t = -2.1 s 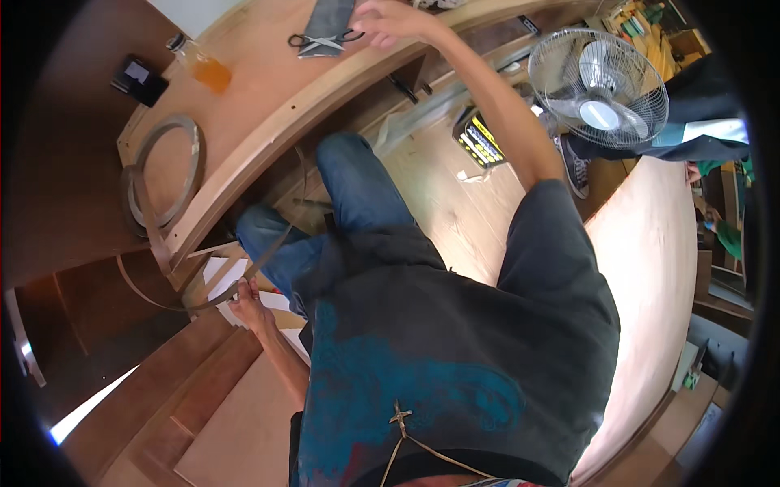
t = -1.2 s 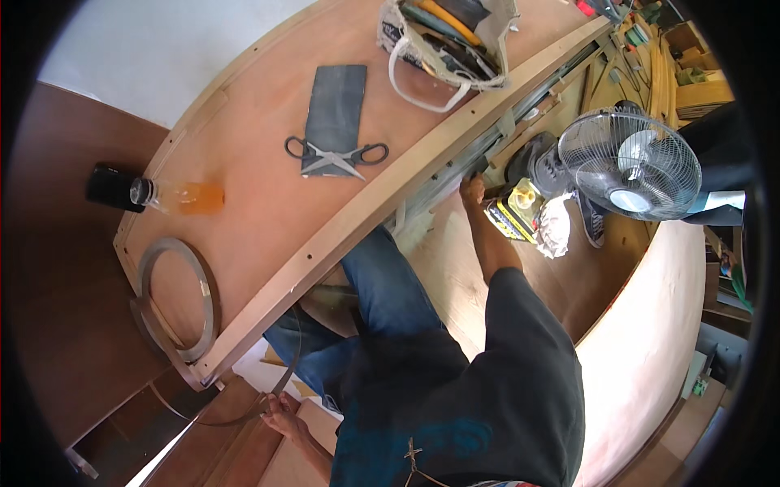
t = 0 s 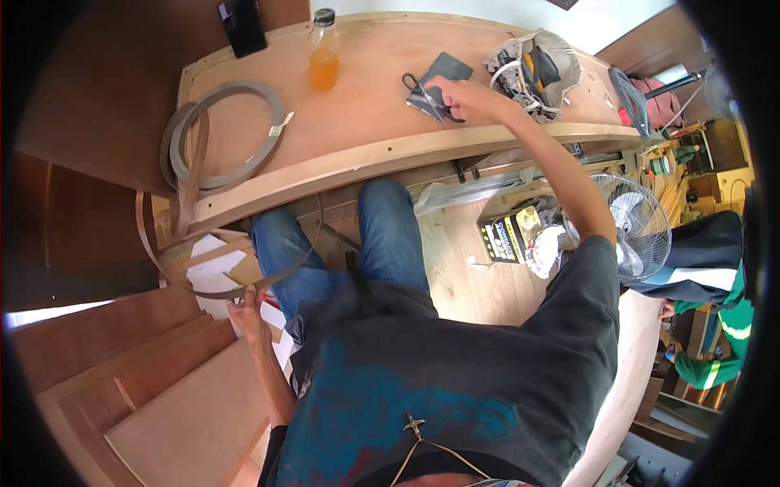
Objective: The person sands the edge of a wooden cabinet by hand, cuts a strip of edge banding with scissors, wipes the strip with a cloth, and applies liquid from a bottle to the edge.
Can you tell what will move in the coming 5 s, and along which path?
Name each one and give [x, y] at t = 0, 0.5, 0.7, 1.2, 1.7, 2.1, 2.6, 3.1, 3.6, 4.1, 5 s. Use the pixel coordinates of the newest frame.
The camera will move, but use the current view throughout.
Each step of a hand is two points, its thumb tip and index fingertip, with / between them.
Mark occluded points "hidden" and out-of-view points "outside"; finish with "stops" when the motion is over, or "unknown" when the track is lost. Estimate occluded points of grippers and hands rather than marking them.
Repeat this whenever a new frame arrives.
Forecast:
black-handled scissors: [429, 99] [422, 99] [422, 97] [413, 98] [312, 280] [310, 290] [300, 283] [296, 279] [295, 278] [296, 279] [309, 281]
dark gray sandpaper sheet: [446, 73] [437, 86] stops
brown edge banding strip: [305, 256] [286, 271] [288, 270] [288, 266] [290, 264] [294, 235] [291, 235] [307, 233] [308, 232] [310, 231] hidden
left hand: [250, 286]/[242, 285] [251, 288]/[245, 283] [255, 287]/[252, 287] [251, 288]/[245, 285] [259, 281]/[253, 279] [266, 259]/[256, 259] [265, 258]/[259, 261] [270, 261]/[270, 262] [273, 260]/[271, 263] [271, 260]/[269, 263] [250, 277]/[249, 280]
right hand: [455, 110]/[427, 87] [439, 110]/[411, 80] [438, 103]/[415, 75] [419, 92]/[410, 83] [333, 305]/[330, 300] [307, 296]/[319, 311] [295, 290]/[308, 301] [289, 285]/[301, 296] [289, 285]/[303, 295] [291, 287]/[302, 296] [309, 298]/[322, 287]

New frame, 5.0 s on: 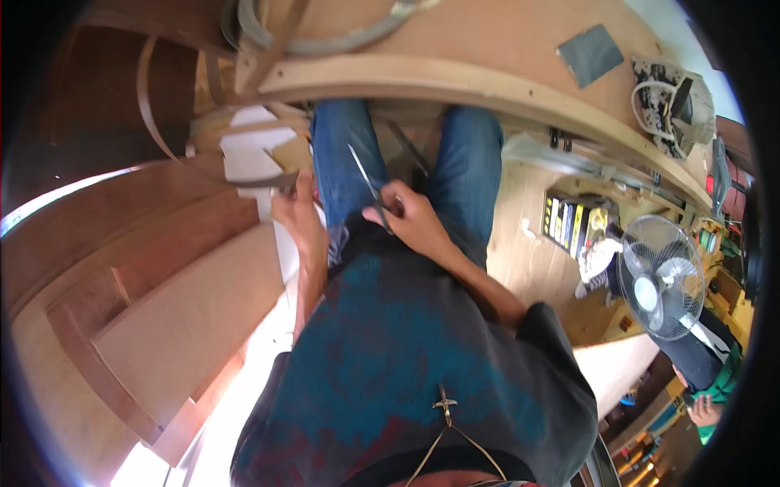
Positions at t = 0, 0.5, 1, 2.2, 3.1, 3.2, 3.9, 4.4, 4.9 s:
black-handled scissors: [373, 192] [513, 58] [520, 53] stops
brown edge banding strip: hidden hidden hidden hidden [408, 140] [405, 128] [398, 140] [545, 216] [587, 263]
roll of edge banding: [319, 18] outside outside outside outside outside outside [413, 16] [413, 16]
left hand: [304, 170]/[302, 172] [297, 113]/[278, 102] [449, 79]/[439, 51] [257, 26]/[247, 5] [269, 13]/[264, 4] [266, 9]/[262, 1] [253, 20]/[251, 11] [482, 230]/[489, 215] [555, 265]/[555, 266]
right hand: [368, 213]/[387, 205] [505, 72]/[524, 76] outside outside [431, 113]/[436, 112] [429, 113]/[438, 117] [422, 120]/[413, 125] [562, 233]/[546, 216] [596, 236]/[614, 252]

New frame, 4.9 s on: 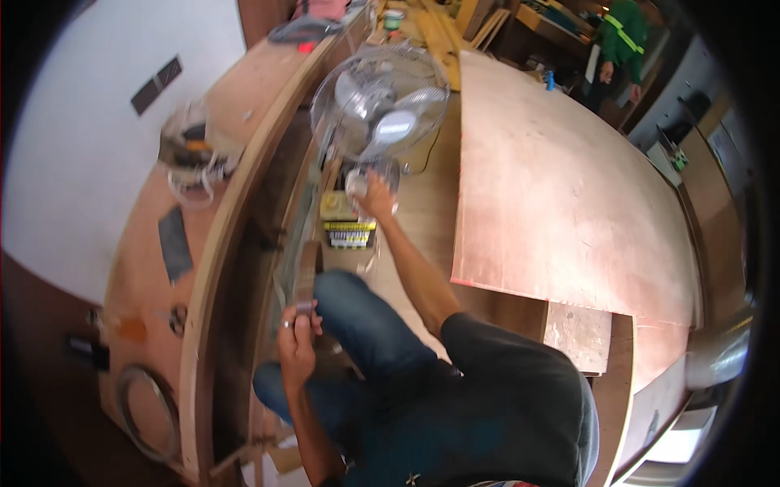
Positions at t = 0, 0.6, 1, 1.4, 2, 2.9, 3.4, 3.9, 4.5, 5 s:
brown edge banding strip: [307, 270] [306, 208] [363, 184] [432, 159] [392, 260] [462, 299] [306, 316] [257, 111] [170, 203] [267, 214]
white cloth rag: [362, 187] [359, 219] [346, 261] [400, 198] [486, 61] [621, 77] [358, 284] [292, 301] [302, 220] [241, 308]
left hand: [303, 314]/[313, 306] [305, 252]/[317, 243] [351, 284]/[344, 268] [346, 317]/[358, 320] [314, 392]/[330, 392] [289, 400]/[301, 402] [203, 296]/[206, 284] [167, 229]/[145, 139] [194, 301]/[212, 291] [249, 318]/[242, 300]
right hand: [352, 198]/[368, 171] [378, 208]/[371, 198] [348, 250]/[337, 244] [410, 182]/[407, 165] [497, 58]/[493, 29] [633, 63]/[642, 63] [359, 283]/[343, 265] [239, 284]/[225, 228] [330, 164]/[298, 168] [233, 283]/[225, 264]

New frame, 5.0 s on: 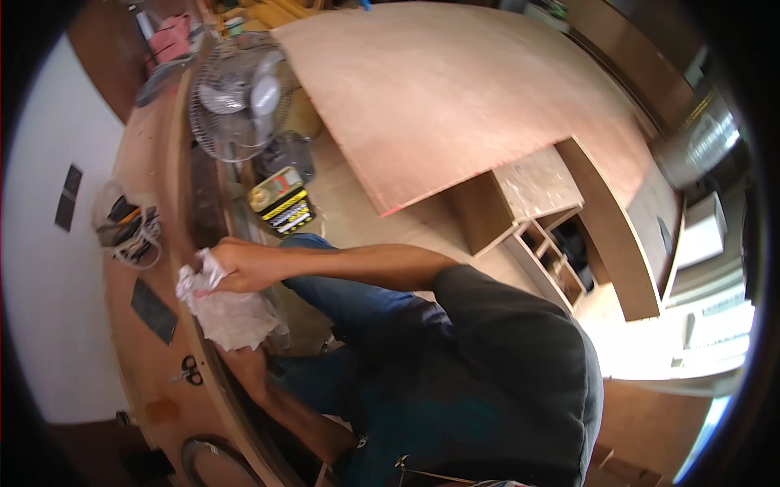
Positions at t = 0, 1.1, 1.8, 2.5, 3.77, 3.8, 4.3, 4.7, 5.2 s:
brown edge banding strip: [207, 219] [262, 322] [287, 259] [252, 286] [245, 444] [247, 452] outside [255, 461] [224, 410]
white cloth rag: [225, 304] [287, 169] [284, 172] stops
plastic bottle of amber liquid: [150, 414] [150, 414] [150, 414] [150, 414] [150, 414] [150, 414] [145, 411] [117, 272] [221, 283]
left hand: [244, 323]/[230, 312] [289, 387]/[287, 369] [343, 361]/[323, 345] [275, 411]/[282, 409] [250, 452]/[248, 448] [253, 462]/[251, 457] outside [228, 433]/[226, 430] [203, 393]/[201, 389]
right hand: [208, 288]/[194, 277] [266, 159]/[272, 140] [248, 185]/[236, 195] [247, 159]/[235, 183] [138, 337]/[153, 364] [138, 349]/[155, 376] [143, 383]/[146, 407] [117, 229]/[116, 245] [224, 265]/[217, 272]

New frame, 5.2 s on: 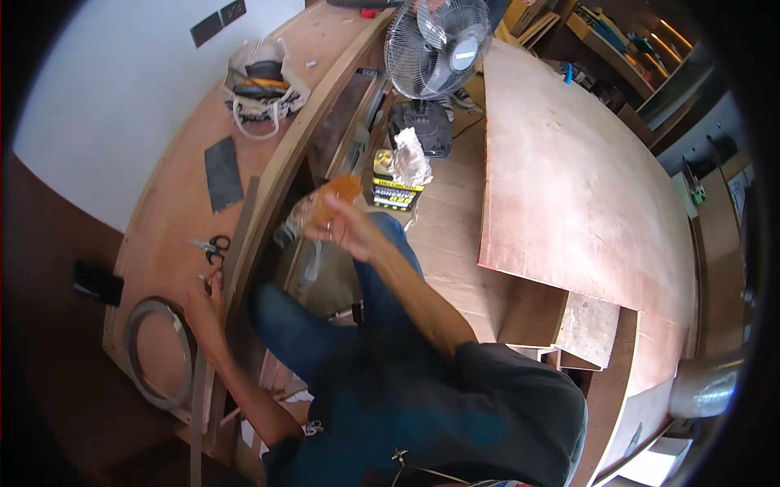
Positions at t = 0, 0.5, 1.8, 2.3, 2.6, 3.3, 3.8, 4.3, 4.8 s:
brown edge banding strip: [219, 302] [228, 276] [209, 336] [217, 332] [220, 331] [222, 334] stops
plastic bottle of amber liquid: [321, 208] [331, 215] [334, 153] [294, 130] [289, 127] [294, 121] [278, 134] [262, 139] [260, 134]
left hand: [215, 275]/[214, 269] [220, 271]/[220, 266] [226, 260]/[225, 256] [232, 256]/[232, 252] [232, 252]/[232, 249] [230, 253]/[232, 249] [233, 248]/[234, 244] [238, 254]/[235, 253] [237, 252]/[238, 253]
right hand: [331, 195]/[318, 194] [339, 212]/[325, 205] [344, 141]/[337, 137] [294, 125]/[296, 118] [291, 118]/[292, 116] [297, 114]/[297, 110] [280, 129]/[284, 117] [266, 147]/[272, 131] [263, 142]/[267, 125]

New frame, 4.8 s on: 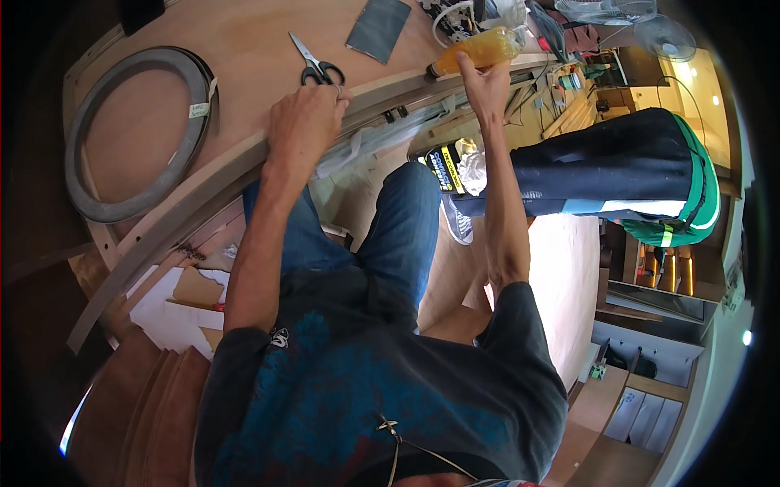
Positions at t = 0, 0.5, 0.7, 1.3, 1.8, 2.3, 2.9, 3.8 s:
brown edge banding strip: [238, 168] [236, 169] [238, 166] [239, 165] [248, 163] [249, 163] [257, 156] [257, 159]
plastic bottle of amber liquid: [479, 51] [465, 57] [464, 57] [477, 68] [458, 60] [468, 49] [471, 58] [468, 64]
left hand: [344, 100]/[337, 100] [344, 102]/[338, 99] [344, 104]/[338, 102] [345, 103]/[342, 101] [359, 97]/[353, 94] [360, 98]/[352, 94] [378, 95]/[366, 92] [378, 96]/[362, 94]
right hand: [462, 53]/[473, 47] [450, 60]/[463, 54] [450, 59]/[464, 53] [457, 66]/[472, 61] [444, 63]/[460, 54] [442, 52]/[467, 41] [446, 62]/[468, 50] [446, 68]/[464, 58]

